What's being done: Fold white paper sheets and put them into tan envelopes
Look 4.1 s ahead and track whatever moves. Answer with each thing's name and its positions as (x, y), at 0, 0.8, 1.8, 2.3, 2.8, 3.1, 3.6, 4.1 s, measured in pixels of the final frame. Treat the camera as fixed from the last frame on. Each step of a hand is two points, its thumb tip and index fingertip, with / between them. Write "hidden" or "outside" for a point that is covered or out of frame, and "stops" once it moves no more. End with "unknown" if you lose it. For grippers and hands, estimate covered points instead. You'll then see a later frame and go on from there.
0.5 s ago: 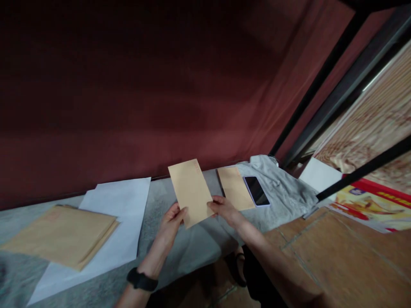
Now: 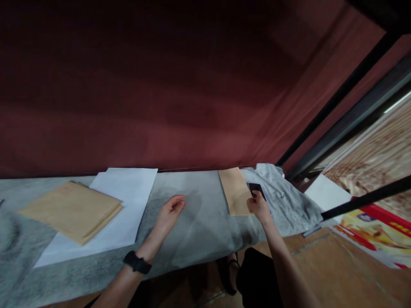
white paper sheet: (113, 210) (113, 210) (113, 209) (172, 212) (182, 209) stops
left hand: (186, 201)/(185, 199) (154, 209)/(153, 200) (146, 209)/(146, 212) (201, 216)/(204, 221) (181, 220)/(177, 205) (190, 219)/(187, 204) (179, 215)/(176, 201) (169, 214)/(160, 203)
right hand: (250, 199)/(248, 194) (228, 200)/(230, 185) (207, 204)/(207, 193) (199, 203)/(201, 196) (204, 201)/(205, 189) (200, 200)/(201, 188) (186, 215)/(186, 201) (200, 209)/(205, 197)

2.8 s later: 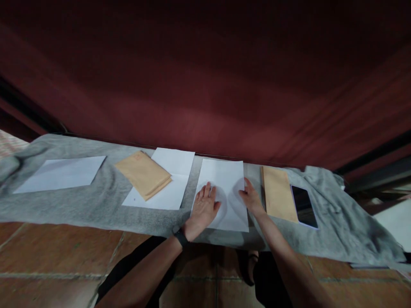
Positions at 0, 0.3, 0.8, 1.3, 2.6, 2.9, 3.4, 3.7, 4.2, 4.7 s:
left hand: (217, 201)/(215, 188) (225, 203)/(224, 189) (215, 197)/(213, 183) (207, 193)/(200, 182) (206, 176)/(199, 167) (220, 200)/(224, 186) (215, 205)/(210, 189) (209, 205)/(203, 188) (187, 204)/(201, 198) (190, 210)/(204, 201)
right hand: (240, 190)/(241, 179) (237, 189)/(239, 177) (222, 199)/(222, 186) (235, 197)/(241, 187) (235, 177)/(242, 170) (223, 195)/(223, 184) (230, 208)/(233, 193) (236, 210)/(239, 195) (252, 214)/(241, 201) (250, 217)/(240, 201)

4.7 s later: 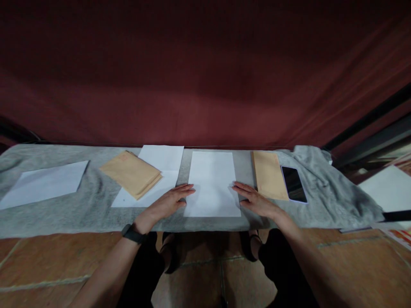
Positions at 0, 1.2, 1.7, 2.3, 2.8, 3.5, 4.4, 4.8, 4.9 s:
left hand: (183, 203)/(196, 193) (192, 187)/(192, 189) (192, 188)/(189, 173) (210, 185)/(211, 172) (211, 181)/(212, 170) (200, 180)/(194, 170) (209, 197)/(208, 181) (203, 193)/(198, 179) (200, 193)/(195, 179)
right hand: (243, 202)/(232, 188) (235, 189)/(234, 194) (237, 187)/(238, 175) (222, 179)/(219, 170) (214, 180)/(215, 171) (224, 181)/(232, 169) (213, 199)/(219, 183) (225, 196)/(232, 182) (227, 196)/(235, 183)

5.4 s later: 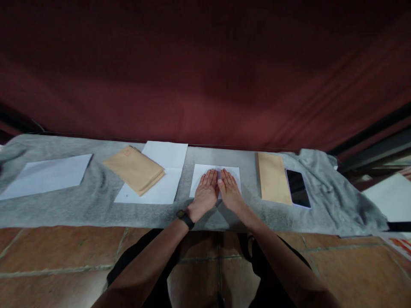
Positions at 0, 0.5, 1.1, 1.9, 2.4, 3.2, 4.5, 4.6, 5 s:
white paper sheet: (216, 181) (216, 182) (217, 182) (216, 182) (222, 175) (220, 184) stops
left hand: (216, 186)/(216, 173) (213, 179)/(211, 168) (205, 178)/(199, 166) (231, 204)/(226, 184) (224, 180)/(222, 169) (198, 185)/(192, 169) (212, 189)/(208, 175) stops
right hand: (220, 182)/(220, 172) (216, 180)/(222, 169) (226, 179)/(236, 170) (237, 182)/(237, 184) (245, 167)/(236, 172) (237, 186)/(237, 181) (225, 190)/(233, 176) (227, 190)/(234, 176) (229, 189)/(239, 176)

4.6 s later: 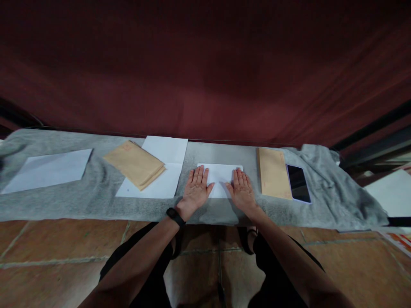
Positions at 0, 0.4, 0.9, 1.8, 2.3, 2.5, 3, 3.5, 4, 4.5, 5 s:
left hand: (212, 184)/(207, 170) (212, 184)/(206, 169) (218, 185)/(219, 172) (215, 178)/(212, 165) (208, 177)/(203, 165) (206, 176)/(200, 164) (217, 198)/(221, 181) (213, 199)/(209, 183) (212, 199)/(205, 183) (223, 209)/(217, 191) (224, 202)/(220, 189)
right hand: (227, 185)/(235, 171) (230, 184)/(240, 171) (219, 183)/(220, 172) (223, 179)/(228, 167) (227, 180)/(235, 168) (229, 181)/(238, 169) (216, 194)/(219, 179) (222, 200)/(229, 184) (229, 202)/(239, 188) (230, 203)/(241, 189) (234, 198)/(238, 187)

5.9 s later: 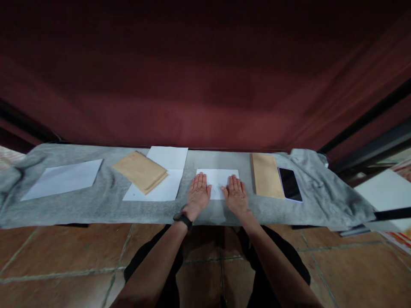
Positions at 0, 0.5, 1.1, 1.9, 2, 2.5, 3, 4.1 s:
left hand: (208, 186)/(205, 175) (218, 185)/(214, 174) (217, 186)/(218, 173) (214, 181)/(211, 171) (214, 181)/(210, 171) (211, 181)/(204, 171) (217, 198)/(220, 183) (206, 191)/(198, 179)
right hand: (224, 188)/(230, 177) (228, 186)/(237, 178) (216, 182)/(218, 174) (220, 181)/(226, 171) (221, 181)/(228, 172) (226, 183)/(236, 173) (217, 197)/(220, 183) (231, 194)/(239, 182)

